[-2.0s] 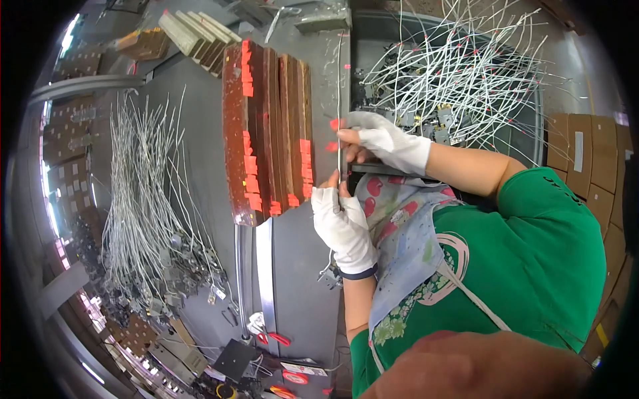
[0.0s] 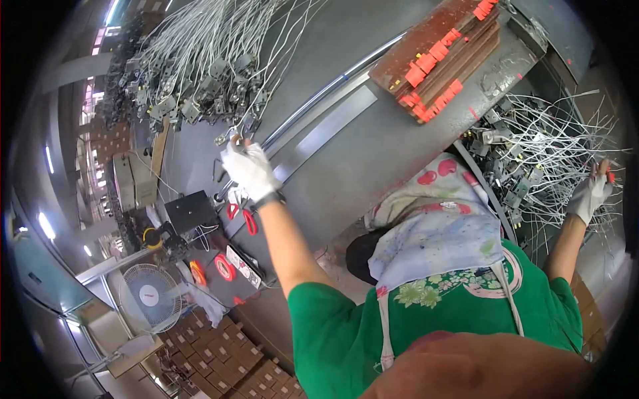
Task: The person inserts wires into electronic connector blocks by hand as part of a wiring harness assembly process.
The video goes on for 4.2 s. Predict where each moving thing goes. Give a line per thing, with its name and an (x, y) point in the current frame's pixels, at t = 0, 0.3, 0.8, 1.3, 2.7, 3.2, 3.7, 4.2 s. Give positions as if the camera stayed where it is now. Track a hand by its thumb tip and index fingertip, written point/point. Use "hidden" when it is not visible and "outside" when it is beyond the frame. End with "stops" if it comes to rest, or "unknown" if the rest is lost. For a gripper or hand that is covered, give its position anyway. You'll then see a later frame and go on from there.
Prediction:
metal switch block with long white wire: (569, 172) (561, 137) hidden hidden hidden hidden hidden hidden
metal switch block with long white wire: (280, 75) (274, 82) (302, 137) (416, 130) (473, 128) (489, 148) (566, 156) hidden
small red tape piece: (610, 177) (582, 128) (299, 144) (452, 69) (497, 113) (539, 134) (580, 160) (550, 130)
left hand: (253, 142)/(243, 141) (242, 148)/(236, 151) (296, 222)/(290, 228) (387, 176)/(387, 149) (463, 138)/(473, 127) (473, 157)/(481, 147) (264, 107)/(253, 100) (206, 113)/(208, 107)
right hand: (602, 159)/(603, 161) (572, 126)/(573, 117) (303, 170)/(305, 155) (462, 77)/(441, 70) (480, 121)/(486, 117) (508, 143)/(537, 117) (579, 149)/(576, 150) (540, 130)/(539, 126)

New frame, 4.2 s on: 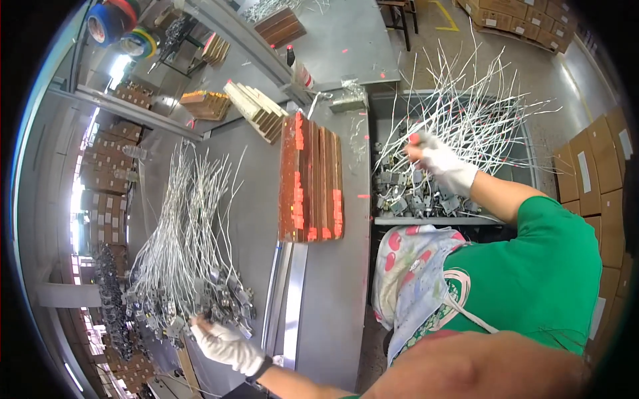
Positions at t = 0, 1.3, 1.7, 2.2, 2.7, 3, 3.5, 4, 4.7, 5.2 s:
metal switch block with long white wire: (195, 264) (368, 216) (369, 211) (370, 218) (392, 163) (456, 119) hidden hidden hidden hidden
metal switch block with long white wire: hidden hidden hidden hidden hidden (230, 233) (228, 244) (294, 273) (362, 212) (366, 209)
small red tape piece: (414, 139) (374, 201) (370, 199) (377, 191) (419, 119) (468, 108) (370, 203) (285, 273) (347, 175) (347, 178)
left hand: (207, 315)/(206, 311) (367, 231)/(365, 215) (370, 231)/(363, 205) (369, 238)/(365, 221) (345, 246)/(342, 234) (250, 289)/(238, 287) (249, 303)/(247, 301) (330, 333)/(324, 330) (363, 242)/(358, 230) (371, 228)/(364, 214)
right hand: (408, 150)/(409, 146) (376, 199)/(375, 206) (370, 200)/(370, 205) (373, 208)/(377, 196) (404, 134)/(419, 124) (456, 105)/(457, 106) (376, 216)/(372, 210) (302, 283)/(288, 269) (350, 170)/(345, 178) (350, 170)/(351, 180)

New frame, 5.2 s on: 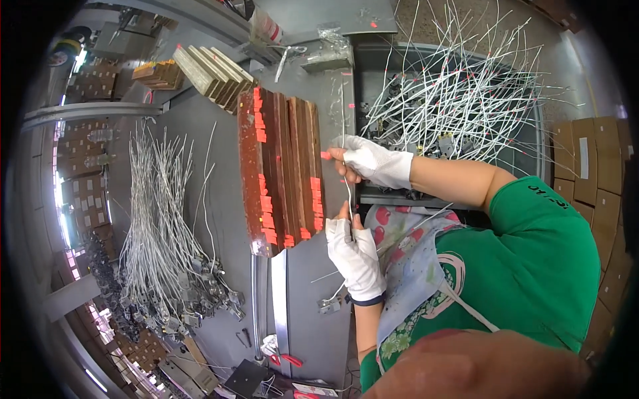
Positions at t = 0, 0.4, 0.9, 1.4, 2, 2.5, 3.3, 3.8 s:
metal switch block with long white wire: (349, 195) (356, 194) (356, 191) (344, 220) (407, 135) hidden hidden hidden
metal switch block with long white wire: hidden hidden hidden hidden hidden hidden (206, 252) (236, 276)
metal switch block with long white wire: (414, 225) (414, 225) (414, 225) hidden hidden (397, 226) (482, 92) hidden
small red tape piece: (326, 156) (359, 162) (356, 175) hidden hidden hidden hidden hidden
left hand: (355, 217)/(346, 202) (357, 208)/(352, 192) (361, 207)/(354, 190) (350, 231)/(343, 220) (384, 236)/(373, 215) (267, 305)/(254, 305) (234, 303)/(237, 294) (293, 331)/(292, 315)
right hand: (328, 148)/(330, 155) (362, 167)/(358, 164) (358, 181)/(360, 183) (356, 203)/(358, 187) (421, 93)/(440, 79) (418, 223)/(395, 192) (457, 76)/(478, 52) (339, 304)/(326, 295)

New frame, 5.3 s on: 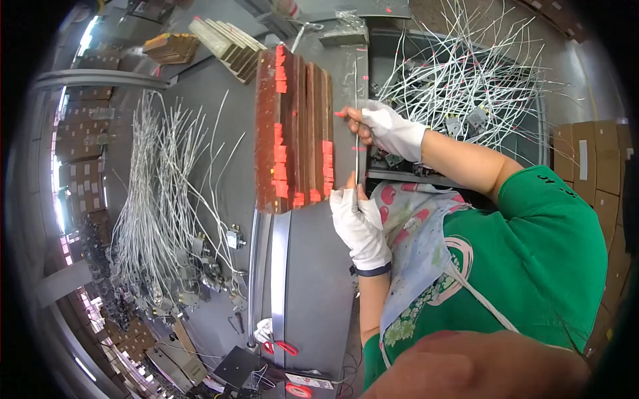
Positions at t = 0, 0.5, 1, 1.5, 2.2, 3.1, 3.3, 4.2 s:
metal switch block with long white wire: (356, 170) (365, 169) (376, 168) (364, 198) (402, 188) (432, 81) hidden hidden
metal switch block with long white wire: hidden hidden hidden hidden hidden (209, 199) (209, 218) (338, 196)
left hand: (358, 187)/(353, 172) (365, 184)/(360, 168) (376, 188)/(372, 173) (370, 215)/(361, 203) (398, 207)/(406, 197) (229, 254)/(224, 258) (236, 269)/(235, 270) (344, 255)/(345, 247)
right hand: (346, 106)/(341, 115) (373, 149)/(372, 152) (370, 153)/(369, 157) (375, 186)/(373, 183) (406, 186)/(370, 101) (438, 72)/(436, 60) (360, 214)/(352, 208) (318, 126)/(314, 129)

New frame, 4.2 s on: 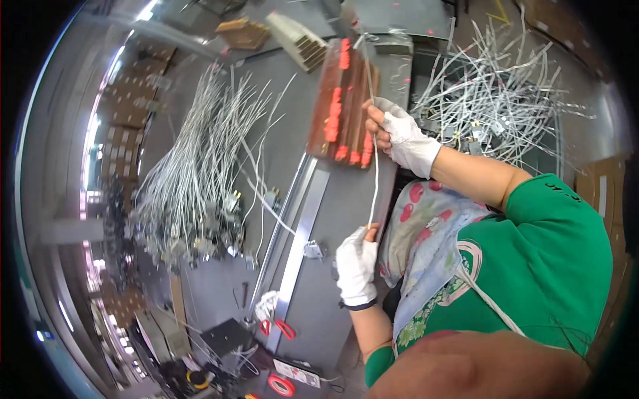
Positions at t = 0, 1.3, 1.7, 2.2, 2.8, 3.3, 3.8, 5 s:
metal switch block with long white wire: (376, 170) (401, 153) (403, 154) (401, 140) (401, 144) (404, 145) (402, 145) (433, 96)
small red tape piece: hidden (337, 90) (349, 83) (403, 99) (414, 131) (420, 124) (419, 121) (474, 61)
left hand: (371, 232)/(372, 225) (402, 164)/(399, 152) (403, 165)/(400, 152) (404, 152)/(398, 140) (400, 145)/(399, 150) (404, 149)/(403, 151) (406, 155)/(399, 147) (428, 117)/(427, 106)
right hand: (370, 105)/(366, 108) (338, 89)/(345, 97) (340, 98)/(349, 92) (400, 106)/(400, 104) (409, 143)/(413, 136) (413, 146)/(417, 130) (411, 134)/(415, 125) (435, 85)/(467, 64)

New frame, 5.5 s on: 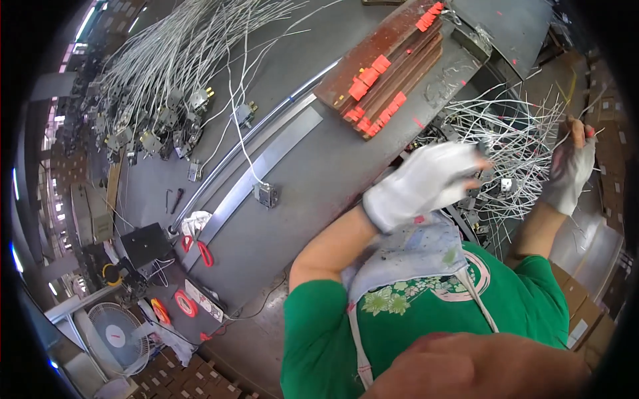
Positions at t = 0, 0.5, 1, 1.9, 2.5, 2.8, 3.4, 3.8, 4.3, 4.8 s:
metal switch block with long white wire: (569, 135) (560, 108) hidden hidden hidden hidden hidden hidden hidden hidden
metal switch block with long white wire: (236, 115) (251, 124) (286, 179) (410, 138) (411, 140) (411, 141) (417, 143) (474, 132) (541, 142) hidden
metal switch block with long white wire: (255, 62) (255, 62) (255, 62) (255, 62) (255, 62) (255, 62) (255, 62) (255, 62) (280, 48) (236, 118)
small red tape piece: (590, 132) (576, 104) (266, 153) (421, 104) (445, 125) (448, 118) (469, 116) (534, 122) (560, 146) (366, 170)
left hand: (469, 188)/(481, 164) (283, 198)/(275, 187) (302, 261)/(303, 256) (402, 153)/(410, 139) (401, 152)/(409, 139) (402, 153)/(409, 140) (404, 161)/(414, 145) (430, 168)/(444, 148) (256, 106)/(235, 98) (239, 207)/(217, 188)
right hand: (574, 123)/(584, 130) (535, 91)/(572, 103) (276, 177)/(270, 155) (428, 113)/(417, 111) (430, 135)/(440, 127) (425, 135)/(443, 120) (440, 135)/(464, 115) (498, 121)/(524, 115) (549, 135)/(555, 140) (372, 189)/(367, 172)

